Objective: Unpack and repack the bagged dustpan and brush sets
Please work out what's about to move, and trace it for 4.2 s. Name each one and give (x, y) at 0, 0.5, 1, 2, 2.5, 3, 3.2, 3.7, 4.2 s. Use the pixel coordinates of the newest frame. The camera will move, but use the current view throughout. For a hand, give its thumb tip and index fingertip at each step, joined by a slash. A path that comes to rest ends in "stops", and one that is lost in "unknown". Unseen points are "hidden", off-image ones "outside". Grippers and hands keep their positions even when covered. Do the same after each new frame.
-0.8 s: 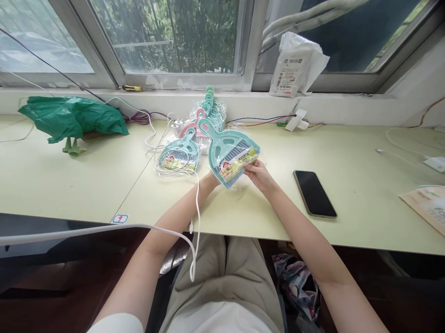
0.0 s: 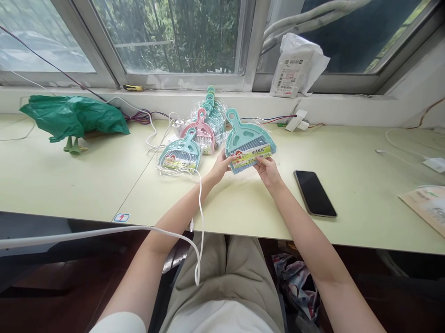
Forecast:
bagged teal dustpan and brush set: (248, 145) (247, 146) (247, 145) (248, 146) (246, 145) (246, 146) (246, 146) (235, 146) (238, 151)
left hand: (237, 157)/(236, 148) (237, 157)/(235, 147) (240, 159)/(238, 147) (241, 162)/(237, 147) (239, 163)/(235, 148) (239, 163)/(235, 147) (238, 163)/(234, 148) (226, 158)/(230, 152) (230, 162)/(235, 159)
right hand: (256, 157)/(257, 152) (251, 157)/(254, 152) (252, 158)/(254, 153) (252, 158)/(256, 153) (251, 159)/(255, 154) (251, 158)/(255, 154) (253, 157)/(254, 154) (265, 157)/(266, 142) (260, 156)/(257, 155)

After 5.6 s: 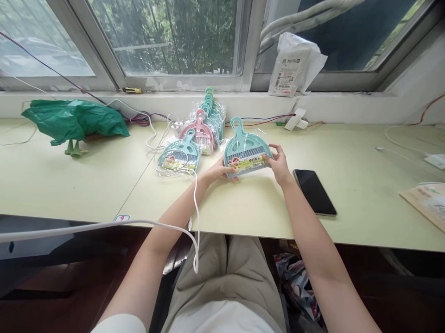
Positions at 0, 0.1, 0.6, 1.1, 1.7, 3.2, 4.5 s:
left hand: (237, 172)/(237, 157) (239, 172)/(236, 154) (246, 174)/(242, 162) (236, 157)/(237, 161) (228, 152)/(230, 152) (228, 152)/(228, 151) (230, 154)/(225, 151)
right hand: (262, 155)/(267, 147) (262, 154)/(267, 147) (268, 152)/(273, 146) (264, 153)/(269, 147) (254, 157)/(263, 146) (254, 157)/(256, 150) (255, 158)/(255, 152)

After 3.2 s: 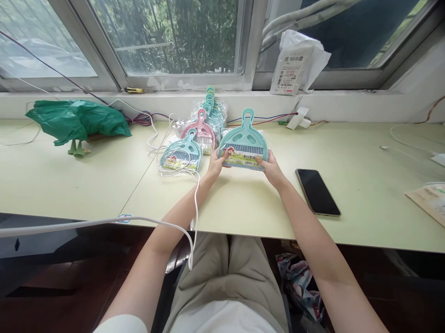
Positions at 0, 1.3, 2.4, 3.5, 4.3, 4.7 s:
bagged teal dustpan and brush set: (244, 146) (246, 146) (245, 151) (268, 146) (278, 140) (278, 140)
teal dustpan: (181, 154) (181, 154) (181, 154) (178, 153) (216, 150) (233, 149)
small teal brush: (184, 150) (184, 150) (184, 150) (181, 149) (219, 145) (237, 146)
colorful paper label card: (179, 164) (179, 164) (179, 164) (176, 163) (207, 159) (224, 161)
clear plastic bag: (181, 157) (181, 157) (181, 157) (178, 155) (214, 152) (233, 151)
left hand: (230, 151)/(230, 150) (231, 153)/(227, 150) (232, 154)/(233, 155) (209, 159)/(214, 146) (233, 165)/(243, 149) (236, 158)/(239, 147)
right hand: (256, 156)/(258, 149) (257, 157)/(257, 151) (257, 162)/(256, 154) (278, 155)/(279, 150) (239, 152)/(231, 157) (243, 154)/(243, 150)

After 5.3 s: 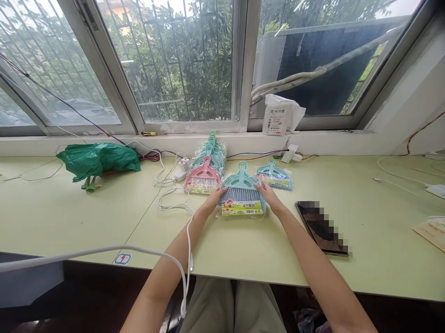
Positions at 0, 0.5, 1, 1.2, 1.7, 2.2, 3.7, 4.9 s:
teal dustpan: (243, 193) (228, 180) (236, 180) (237, 178) (243, 184) (247, 191) (259, 184) (247, 202)
small teal brush: (243, 189) (226, 177) (233, 178) (234, 177) (239, 183) (243, 191) (256, 182) (245, 198)
colorful paper label card: (242, 207) (238, 186) (244, 190) (247, 188) (256, 190) (261, 189) (270, 187) (306, 196)
clear plastic bag: (242, 196) (228, 180) (234, 180) (235, 178) (234, 179) (202, 181) (195, 190) (192, 188)
left hand: (229, 187)/(230, 187) (217, 181)/(217, 179) (232, 192)/(229, 179) (234, 195)/(233, 182) (225, 181)/(232, 185) (214, 177)/(208, 170) (228, 191)/(223, 195) (233, 189)/(238, 194)
right hand: (255, 183)/(254, 179) (246, 189)/(242, 195) (246, 189)/(247, 192) (248, 188)/(252, 187) (254, 185)/(254, 183) (256, 183)/(256, 180) (270, 182)/(271, 182) (305, 191)/(297, 189)

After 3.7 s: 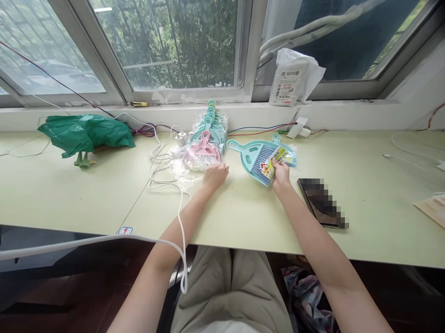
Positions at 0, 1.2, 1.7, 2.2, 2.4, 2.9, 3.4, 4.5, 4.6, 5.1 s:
teal dustpan: (261, 160) (247, 178) (244, 181) (247, 185) (247, 184) (241, 183) (238, 182) (236, 185) stops
small teal brush: (258, 158) (245, 174) (242, 176) (246, 176) (247, 175) (280, 170) (270, 183) stops
colorful paper label card: (273, 162) (311, 172) (309, 176) stops
left hand: (227, 168)/(223, 172) (233, 166)/(238, 171) (235, 166)/(240, 169) (238, 166)/(243, 170) (239, 168)/(243, 170) (226, 172)/(231, 171) (224, 175)/(227, 168) (223, 165)/(222, 169) (223, 165)/(221, 169) (219, 163)/(219, 168)
right hand: (272, 158)/(273, 158) (309, 167)/(300, 165) (242, 171)/(246, 172) (250, 166)/(250, 173) (251, 166)/(250, 173) (271, 155)/(273, 165) (269, 170)/(271, 175) (271, 166)/(272, 172) (273, 164)/(275, 170) (284, 159)/(285, 165)

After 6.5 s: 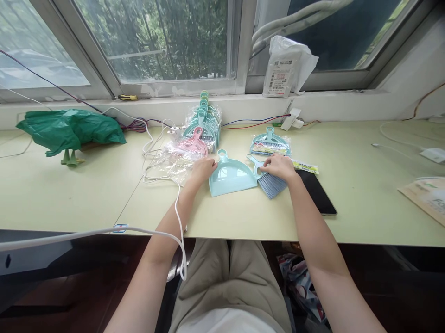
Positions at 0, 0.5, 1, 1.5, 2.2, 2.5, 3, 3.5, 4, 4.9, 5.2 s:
teal dustpan: (231, 177) (237, 174) (254, 176) (253, 180) (255, 178) (253, 179) (247, 176) (229, 159) (229, 161) (228, 154) (231, 153)
small teal brush: (267, 178) (260, 172) (251, 175) (251, 178) (253, 176) (251, 176) (244, 171) (227, 157) (228, 158) (226, 150) (228, 149)
colorful paper label card: (304, 167) (304, 167) (304, 167) (304, 167) (304, 167) (304, 167) (304, 167) (305, 168) (256, 155) (232, 160) (236, 161)
left hand: (216, 163)/(212, 169) (221, 166)/(217, 173) (236, 178)/(236, 181) (228, 172)/(235, 170) (227, 174)/(233, 172) (229, 171)/(234, 170) (239, 172)/(239, 161) (222, 162)/(221, 156) (224, 161)/(223, 155) (223, 162)/(220, 149) (226, 163)/(222, 149)
right hand: (260, 168)/(264, 169) (255, 162)/(257, 162) (246, 170)/(248, 168) (242, 173)/(244, 172) (242, 174)/(244, 173) (240, 173)/(242, 172) (245, 158)/(245, 158) (282, 161)/(280, 165) (251, 157)/(243, 151) (239, 161)/(236, 150) (240, 157)/(238, 155)

